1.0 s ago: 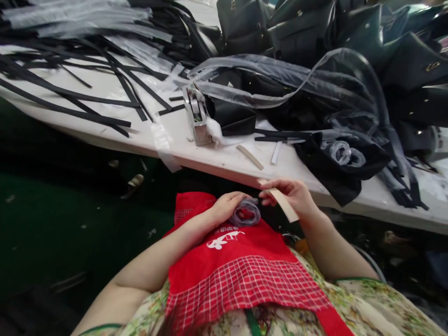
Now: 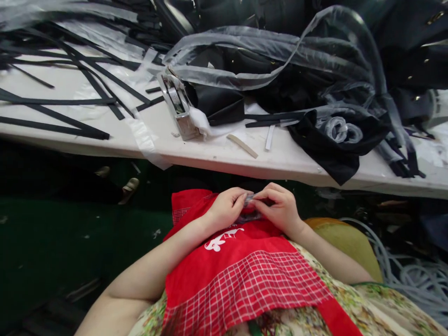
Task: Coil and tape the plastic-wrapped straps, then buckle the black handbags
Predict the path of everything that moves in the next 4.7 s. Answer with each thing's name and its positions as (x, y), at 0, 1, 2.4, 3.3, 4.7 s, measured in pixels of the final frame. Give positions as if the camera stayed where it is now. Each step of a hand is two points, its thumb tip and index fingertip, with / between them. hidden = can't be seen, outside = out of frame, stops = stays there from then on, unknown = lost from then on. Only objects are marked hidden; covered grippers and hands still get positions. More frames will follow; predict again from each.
plastic-wrapped black strap: (249, 208) (250, 206) (195, 187) (194, 181) (211, 183)
beige paper strip: (250, 198) (252, 195) (191, 189) (193, 183) (212, 183)
left hand: (247, 196)/(255, 198) (252, 197)/(247, 196) (190, 190)/(203, 183) (196, 183)/(200, 172) (218, 186)/(210, 168)
right hand: (251, 200)/(252, 201) (253, 194)/(250, 195) (169, 115)/(177, 123) (181, 131)/(191, 139) (203, 172)/(212, 178)

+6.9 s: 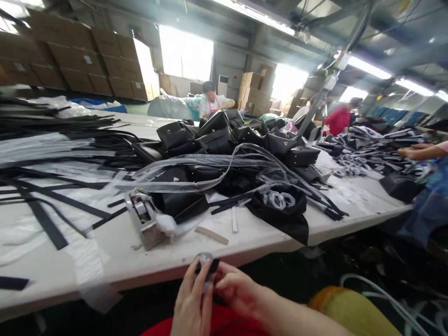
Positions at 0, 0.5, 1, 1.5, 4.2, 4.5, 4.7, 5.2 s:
plastic-wrapped black strap: (206, 266) (284, 196) hidden hidden hidden (287, 196) stops
plastic-wrapped black strap: (231, 163) (231, 163) (265, 179) hidden (242, 253) (239, 250) (232, 259) (237, 250)
left hand: (207, 286)/(209, 260) (200, 218)/(198, 205) (275, 239)/(270, 236) unknown
right hand: (210, 284)/(203, 268) (284, 198)/(287, 193) (273, 211)/(275, 193) unknown

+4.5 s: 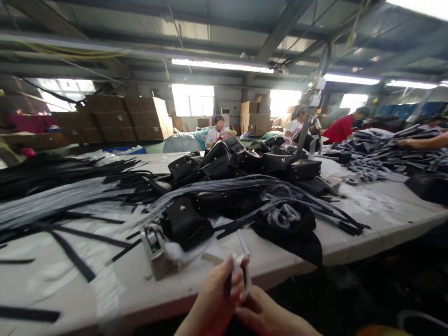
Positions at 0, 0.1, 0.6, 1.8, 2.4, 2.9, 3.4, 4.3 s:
plastic-wrapped black strap: (239, 275) (231, 286) (237, 277) (215, 248) (234, 289) (243, 314) outside outside
beige paper strip: (212, 259) (212, 259) (212, 259) (212, 259) (212, 259) (212, 259) (213, 261) (221, 263)
left hand: (233, 259)/(245, 267) (229, 259)/(233, 267) (223, 248)/(243, 266) (196, 226)/(217, 231) (232, 276)/(234, 310) (222, 289)/(230, 289) outside (231, 333)/outside
right hand: (238, 324)/(226, 312) outside (238, 323)/(233, 310) (234, 307)/(231, 311) (247, 277)/(244, 273) (240, 308)/(239, 310) (226, 269)/(224, 262) (233, 265)/(234, 268)

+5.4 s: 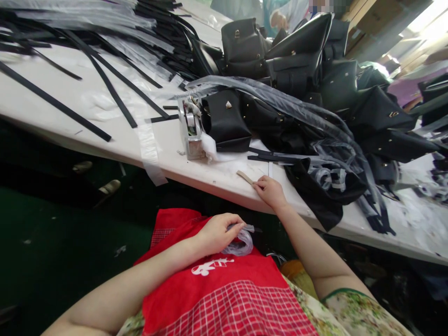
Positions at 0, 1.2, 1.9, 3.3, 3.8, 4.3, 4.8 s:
plastic-wrapped black strap: (239, 241) (237, 240) (237, 245) (239, 244) (199, 217) (189, 220) (182, 196)
beige paper strip: (249, 180) (256, 219) (246, 237) (240, 238) (181, 221) (169, 228) (169, 203)
left hand: (244, 225)/(246, 230) (240, 222)/(245, 226) (242, 226)/(248, 229) (247, 242)/(242, 230) (201, 215)/(207, 206) (193, 223)/(195, 209) (186, 201)/(187, 190)
right hand: (254, 185)/(252, 187) (259, 218)/(257, 217) (241, 242)/(245, 241) (246, 232)/(240, 231) (209, 182)/(198, 180) (184, 131)/(192, 137) (190, 172)/(197, 176)

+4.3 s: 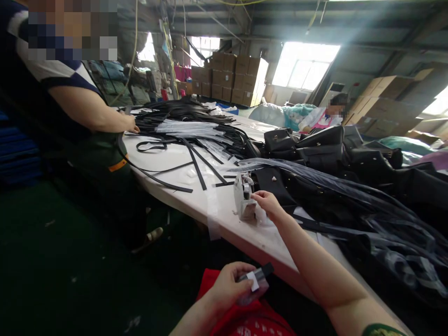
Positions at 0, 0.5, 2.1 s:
plastic-wrapped black strap: (255, 283) (248, 253) (408, 244)
beige paper strip: (253, 281) (250, 256) hidden
left hand: (261, 286)/(257, 272) (254, 260)/(250, 248) (305, 291)/(305, 277)
right hand: (249, 197)/(252, 202) (259, 231)/(261, 236) (403, 255)/(418, 258)

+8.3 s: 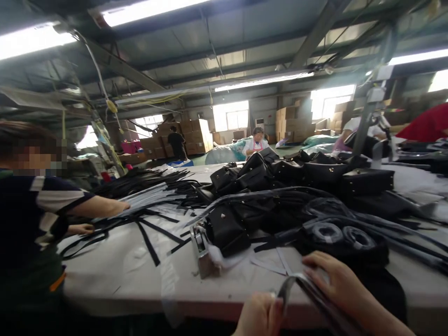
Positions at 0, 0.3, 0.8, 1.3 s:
plastic-wrapped black strap: (298, 283) (287, 286) (320, 326) (261, 265)
left hand: (284, 303)/(284, 333) (274, 266)/(299, 294) (282, 290)/(275, 322) (246, 245)/(251, 278)

